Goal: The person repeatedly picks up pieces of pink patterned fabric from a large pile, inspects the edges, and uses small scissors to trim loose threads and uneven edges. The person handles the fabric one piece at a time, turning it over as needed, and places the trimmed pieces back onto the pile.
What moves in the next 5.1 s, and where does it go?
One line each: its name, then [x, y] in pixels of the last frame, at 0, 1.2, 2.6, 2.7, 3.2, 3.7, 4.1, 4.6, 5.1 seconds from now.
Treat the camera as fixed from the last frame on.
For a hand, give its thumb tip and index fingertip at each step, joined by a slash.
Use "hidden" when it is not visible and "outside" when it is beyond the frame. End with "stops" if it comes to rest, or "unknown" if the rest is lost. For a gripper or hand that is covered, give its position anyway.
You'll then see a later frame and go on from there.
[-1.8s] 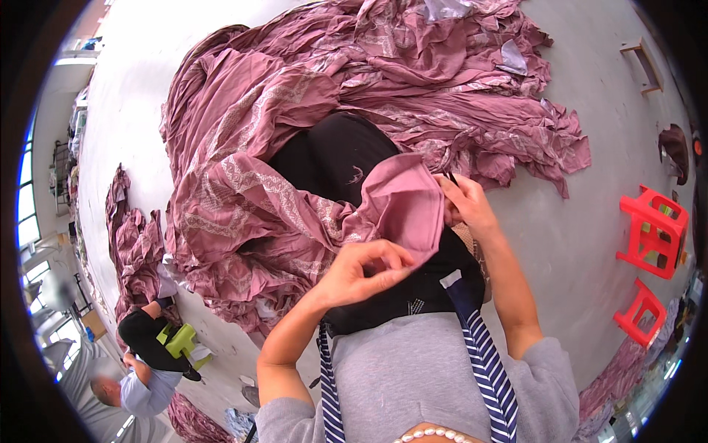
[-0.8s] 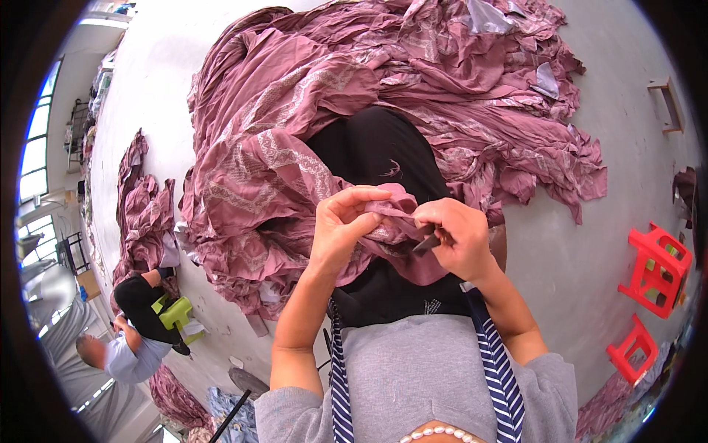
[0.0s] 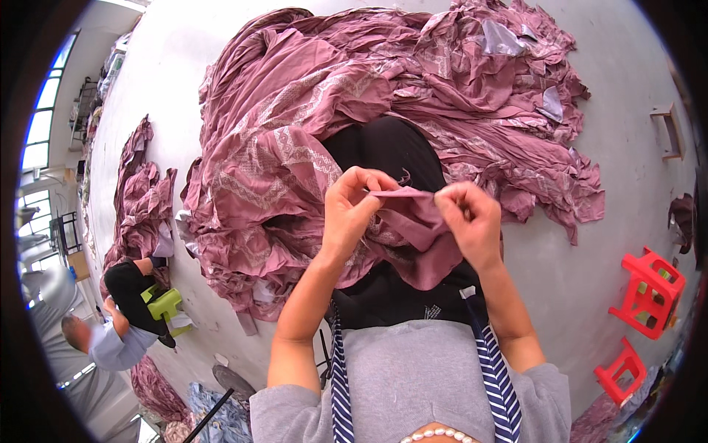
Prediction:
small thread snips: [466, 213] [502, 138] [422, 204] [415, 216] [392, 203] [416, 189] [406, 210] [413, 193] [423, 176]
pink patterned garment: [304, 188] [319, 193] [315, 226] [310, 228] [296, 227] [293, 227] [291, 227] [290, 231] [295, 225]
left hand: [379, 197]/[375, 192] [383, 229]/[382, 211] [401, 227]/[389, 209] [386, 227]/[385, 211] [359, 215]/[370, 208] [359, 215]/[364, 210] [354, 207]/[349, 214] [338, 200]/[339, 201] [373, 223]/[378, 209]
right hand: [438, 200]/[439, 203] [484, 143]/[483, 143] [395, 217]/[406, 211] [384, 222]/[388, 212] [389, 212]/[399, 196] [395, 207]/[402, 186] [386, 214]/[386, 207] [393, 197]/[395, 203] [401, 175]/[408, 171]

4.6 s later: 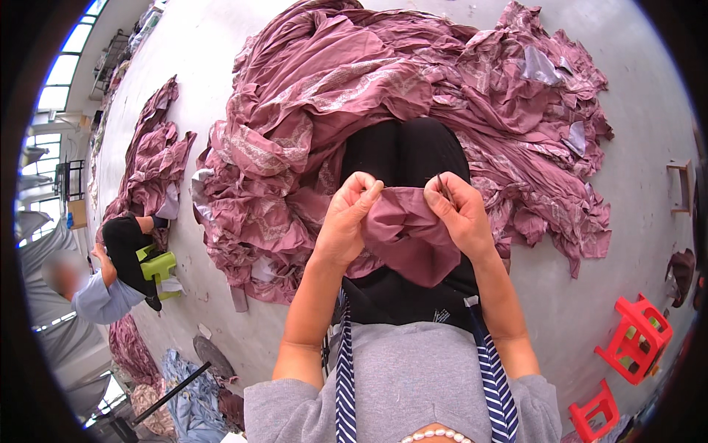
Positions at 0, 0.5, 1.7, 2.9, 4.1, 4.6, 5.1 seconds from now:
small thread snips: [446, 193] [456, 179] [442, 187] [544, 188] hidden [555, 229] [343, 279]
pink patterned garment: [319, 208] [324, 203] [326, 203] [243, 167] [255, 165] [263, 180] hidden
pink patterned garment: [509, 80] [509, 80] [509, 80] [509, 80] [501, 75] [490, 130] [412, 152]
left hand: [372, 186]/[372, 188] [403, 215]/[409, 202] [418, 204]/[427, 195] [116, 181]/[99, 193] [263, 156]/[266, 144] [284, 146]/[275, 133] [343, 135]/[336, 114]
right hand: [427, 193]/[427, 199] [437, 174]/[442, 172] [432, 193]/[446, 182] [536, 177]/[529, 182] [529, 127]/[529, 126] [522, 224]/[533, 209] [356, 281]/[343, 267]

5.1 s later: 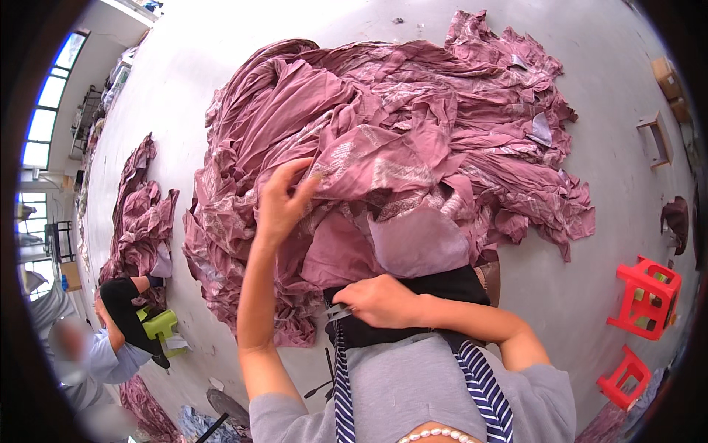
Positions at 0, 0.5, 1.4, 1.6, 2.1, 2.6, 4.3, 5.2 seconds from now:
small thread snips: [341, 311] [411, 271] [443, 239] [455, 268] [455, 211] [399, 237] hidden [440, 214]
pink patterned garment: [382, 183] [391, 180] [390, 225] [398, 231] [390, 234] [375, 231] [369, 221] [374, 224]
left hand: [316, 179]/[307, 160] [400, 206]/[401, 204] [390, 242]/[394, 232] [370, 237]/[369, 228] [361, 253]/[367, 248] [349, 243]/[362, 233] [366, 216]/[356, 217] [368, 216]/[362, 199]
right hand: [353, 311]/[338, 300] [415, 264]/[406, 253] [440, 235]/[437, 221] [459, 259]/[456, 253] [448, 208]/[453, 201] [409, 235]/[404, 224] [416, 203]/[417, 196] [424, 213]/[424, 204]

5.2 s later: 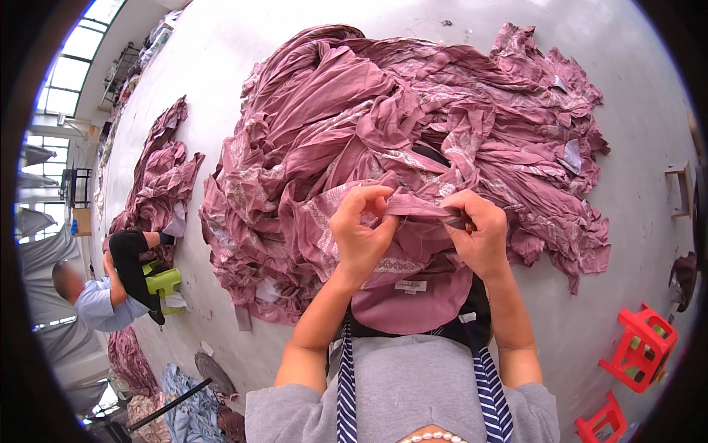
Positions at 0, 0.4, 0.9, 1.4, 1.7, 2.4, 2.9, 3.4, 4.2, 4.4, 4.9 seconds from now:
small thread snips: [459, 221] [463, 221] [453, 198] [448, 213] [461, 194] [459, 204] [447, 216] [474, 183] [473, 207] [411, 198] [428, 153]
pink patterned garment: [393, 219] [401, 218] [404, 217] [403, 219] [408, 220] [407, 218] [411, 219] [408, 220] [365, 216] stops
long loose thread: hidden hidden hidden hidden hidden hidden hidden hidden [341, 172] [346, 173] [361, 188]
left hand: [387, 211]/[385, 193] [405, 207]/[394, 200] [405, 211]/[397, 204] [403, 209]/[401, 193] [414, 221]/[421, 213] [426, 228]/[434, 222] [425, 232]/[431, 231] [414, 225]/[420, 224] [286, 192]/[280, 181] [301, 190]/[299, 183] [264, 207]/[260, 200]
right hand: [443, 218]/[445, 209] [451, 223]/[452, 210] [449, 202]/[457, 188] [447, 212]/[448, 199] [444, 197]/[448, 196] [453, 214]/[463, 197] [450, 230]/[456, 203] [470, 194]/[479, 174] [459, 210]/[465, 202] [402, 201]/[403, 186] [423, 155]/[427, 157]

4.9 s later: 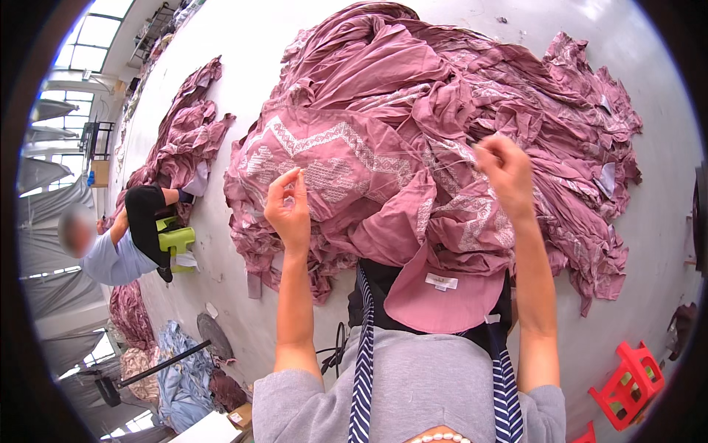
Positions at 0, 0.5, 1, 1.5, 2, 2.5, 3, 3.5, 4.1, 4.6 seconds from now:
small thread snips: [482, 150] [534, 228] [564, 293] [491, 301] [392, 301] [493, 243] [454, 236] [469, 222] [515, 202] [489, 207]
pink patterned garment: [398, 199] [398, 199] [398, 199] [398, 199] [412, 215] [400, 206] [395, 199] [394, 199] [397, 200] [386, 200]
long loose thread: [409, 174] [339, 175] [404, 200] hidden hidden hidden hidden hidden hidden hidden
left hand: [300, 179]/[297, 171] [309, 157]/[306, 148] [347, 170]/[346, 162] [398, 214]/[423, 206] [403, 235]/[438, 226] [414, 265]/[418, 247] [430, 242]/[427, 233] [433, 244]/[430, 234] [409, 232]/[408, 217] [306, 192]/[294, 174]
right hand: [477, 151]/[480, 153] [567, 392]/[563, 391] [553, 282]/[551, 269] [543, 374]/[543, 378] [402, 299]/[398, 284] [470, 242]/[483, 252] [440, 227]/[449, 218] [456, 225]/[467, 212] [516, 207]/[517, 200] [507, 224]/[513, 220]

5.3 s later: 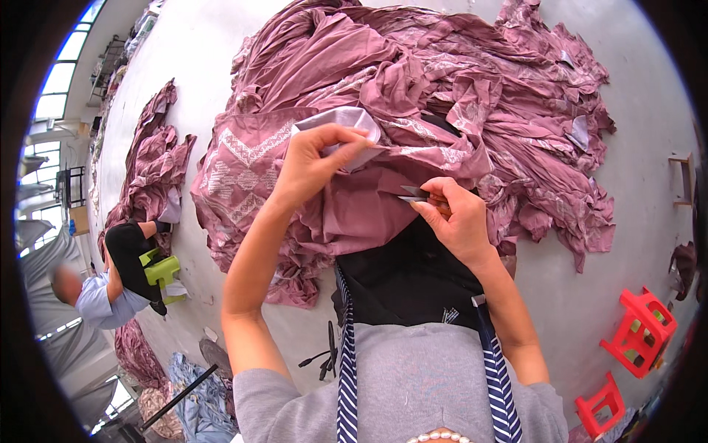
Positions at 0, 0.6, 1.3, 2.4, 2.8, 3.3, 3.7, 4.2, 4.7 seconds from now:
small thread snips: [420, 195] [447, 191] [449, 167] [467, 160] [512, 174] [488, 133] [374, 281] [413, 272] [460, 259]
pink patterned garment: [354, 183] [353, 186] [355, 181] [346, 184] [371, 197] [393, 186] [402, 201] [391, 198] [420, 201]
left hand: [358, 140]/[358, 153] [381, 157]/[392, 144] [371, 137]/[380, 133] [348, 131]/[355, 146] [337, 339]/[338, 335] [368, 273]/[369, 266] [432, 165]/[441, 142] [473, 203]/[470, 185] [474, 171]/[461, 165]
right hand: [414, 204]/[428, 189] [438, 191]/[449, 179] [441, 170]/[450, 162] [452, 164]/[467, 149] [496, 164]/[499, 164] [468, 129]/[472, 133] [390, 275]/[383, 263] [376, 277]/[373, 269] [444, 250]/[461, 231]

